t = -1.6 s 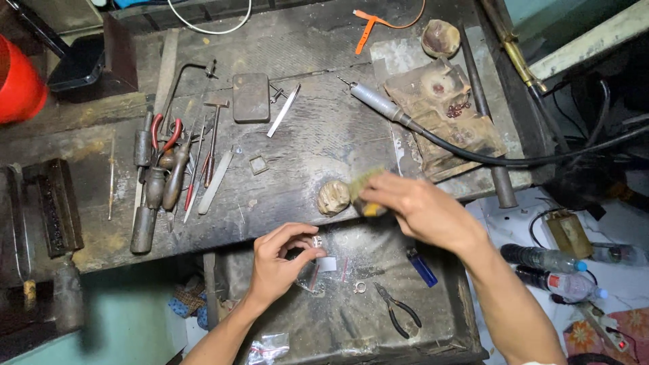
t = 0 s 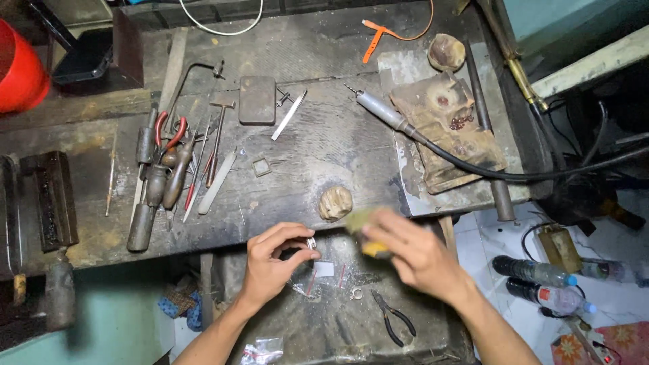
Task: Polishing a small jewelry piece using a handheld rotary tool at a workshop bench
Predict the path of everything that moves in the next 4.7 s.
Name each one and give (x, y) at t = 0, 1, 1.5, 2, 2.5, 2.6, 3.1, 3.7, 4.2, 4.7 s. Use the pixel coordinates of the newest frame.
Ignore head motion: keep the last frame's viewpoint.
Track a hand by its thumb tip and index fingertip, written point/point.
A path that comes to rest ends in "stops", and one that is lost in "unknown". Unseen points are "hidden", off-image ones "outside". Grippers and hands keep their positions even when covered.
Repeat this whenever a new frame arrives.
wide paintbrush: (369, 233) (401, 166) stops
grey rotary tool handpiece: (382, 111) (382, 111) (382, 111) (382, 111) (382, 111) (382, 111) (377, 106) (404, 210) (422, 210) (395, 197)
small silver ring: (311, 243) (307, 244) (309, 243) (307, 243) (308, 226) (313, 220) (333, 180) (329, 182) (333, 185) (335, 184)
left hand: (319, 252)/(313, 236) (315, 252)/(308, 236) (318, 252)/(309, 236) (316, 253)/(306, 235) (315, 235)/(304, 210) (319, 226)/(309, 201) (340, 191)/(333, 170) (333, 191)/(328, 177) (329, 187)/(337, 178) (328, 187)/(335, 182)

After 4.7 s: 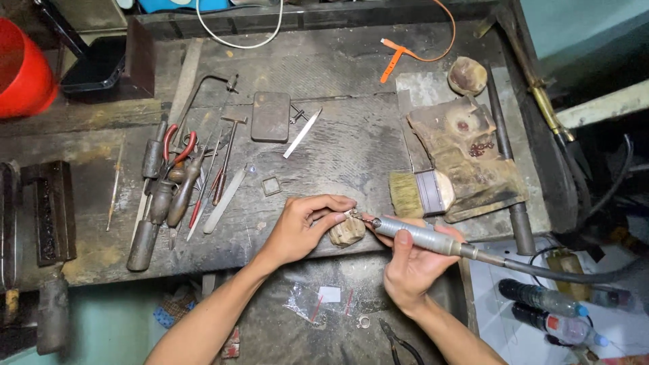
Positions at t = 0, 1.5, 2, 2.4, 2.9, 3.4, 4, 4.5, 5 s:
right hand: (402, 234)/(434, 230) (400, 236)/(435, 233) (399, 235)/(433, 233) (398, 235)/(432, 233) (385, 226)/(399, 219) (385, 224)/(392, 217) (382, 226)/(391, 218) (378, 226)/(389, 219) (397, 234)/(405, 227)

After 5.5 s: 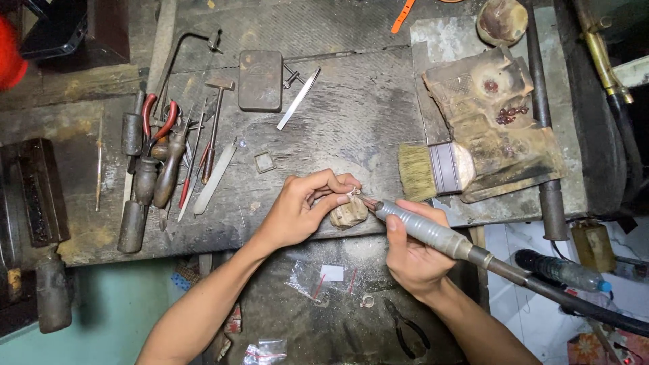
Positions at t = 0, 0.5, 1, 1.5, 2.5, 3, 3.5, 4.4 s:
grey rotary tool handpiece: (424, 229) (415, 228) (418, 218) (419, 216) (438, 226) (423, 221) (421, 213) (419, 211)
right hand: (393, 214)/(405, 207) (375, 212)/(390, 204) (378, 204)/(392, 201) (377, 202)/(390, 199) (403, 213)/(410, 200) (400, 211)/(414, 203) (384, 203)/(399, 195) (372, 203)/(388, 196)

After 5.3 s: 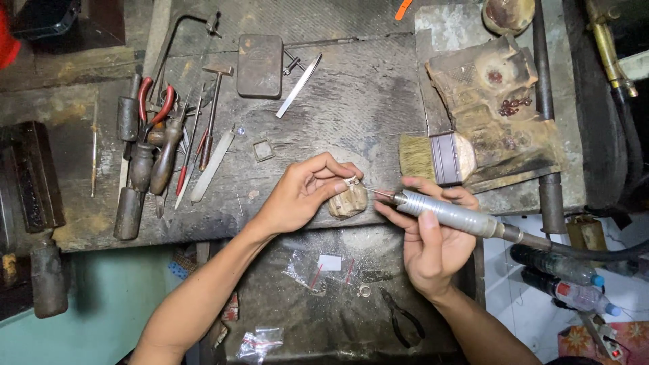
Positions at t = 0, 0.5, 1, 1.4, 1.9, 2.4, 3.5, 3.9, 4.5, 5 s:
grey rotary tool handpiece: (446, 213) (429, 213) (418, 205) (418, 208) (417, 210) (424, 219) (411, 210) (410, 215) (434, 229) (438, 222)
left hand: (346, 187)/(351, 177) (348, 189)/(350, 185) (348, 188)/(347, 187) (348, 189)/(346, 189) (348, 189)/(348, 188) (347, 187)/(348, 186) (349, 189)/(347, 189) (348, 189)/(347, 187) (345, 186)/(348, 168) (343, 185)/(345, 159)
right hand: (421, 212)/(446, 198) (401, 203)/(412, 195) (378, 197)/(395, 187) (374, 197)/(392, 187) (374, 198)/(390, 189) (384, 202)/(400, 195) (366, 199)/(381, 189) (370, 202)/(384, 190) (398, 212)/(412, 202) (396, 209)/(409, 196)

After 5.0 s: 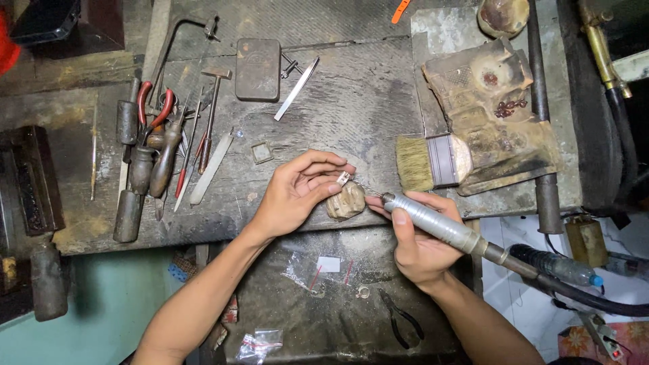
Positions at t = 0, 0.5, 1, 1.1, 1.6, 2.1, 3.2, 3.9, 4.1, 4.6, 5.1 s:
grey rotary tool handpiece: (435, 223) (439, 211) (441, 208) (442, 208) (442, 199) (425, 210) (420, 204) (414, 207) (413, 210) (447, 220) (443, 211)
left hand: (341, 186)/(343, 161) (333, 177)/(340, 155) (332, 173)/(340, 158) (331, 173)/(340, 157) (333, 176)/(340, 159) (344, 187)/(351, 167) (347, 189)/(347, 188) (348, 190)/(349, 188) (348, 190)/(350, 187) (347, 188)/(351, 178) (342, 189)/(342, 170)
right hand: (393, 210)/(407, 197) (405, 202)/(416, 187) (409, 198)/(419, 184) (411, 198)/(419, 183) (417, 196)/(420, 180) (391, 202)/(404, 186) (376, 197)/(393, 186) (370, 200)/(386, 192) (371, 200)/(385, 191) (401, 207)/(414, 193) (402, 204)/(414, 185)

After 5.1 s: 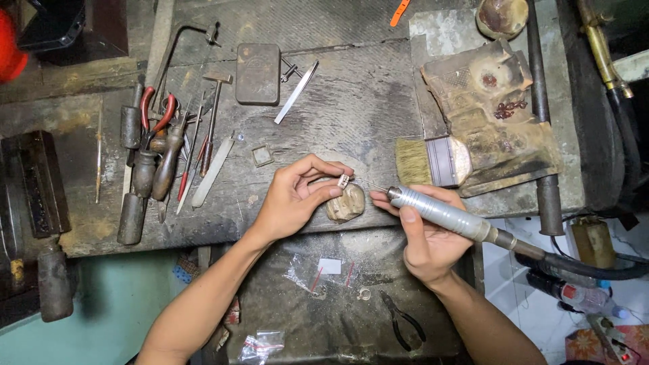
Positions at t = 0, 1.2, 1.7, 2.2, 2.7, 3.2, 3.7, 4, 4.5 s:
grey rotary tool handpiece: (441, 213) (440, 208) (441, 207) (457, 192) (429, 200) (423, 211) (421, 212) (421, 212) (418, 219)
small silver ring: (344, 180) (336, 172) (334, 172) (340, 177) (348, 186) stops
left hand: (341, 191)/(341, 172) (330, 177)/(338, 158) (330, 176)/(339, 159) (340, 188)/(340, 155) (342, 191)/(349, 183) (343, 192)/(347, 186) (344, 193)/(346, 189) stops
right hand: (400, 206)/(412, 187) (403, 203)/(413, 187) (403, 202)/(414, 185) (434, 190)/(453, 173) (408, 197)/(413, 183) (397, 203)/(413, 193) (397, 205)/(416, 197) (396, 204)/(416, 198) (380, 205)/(401, 199)

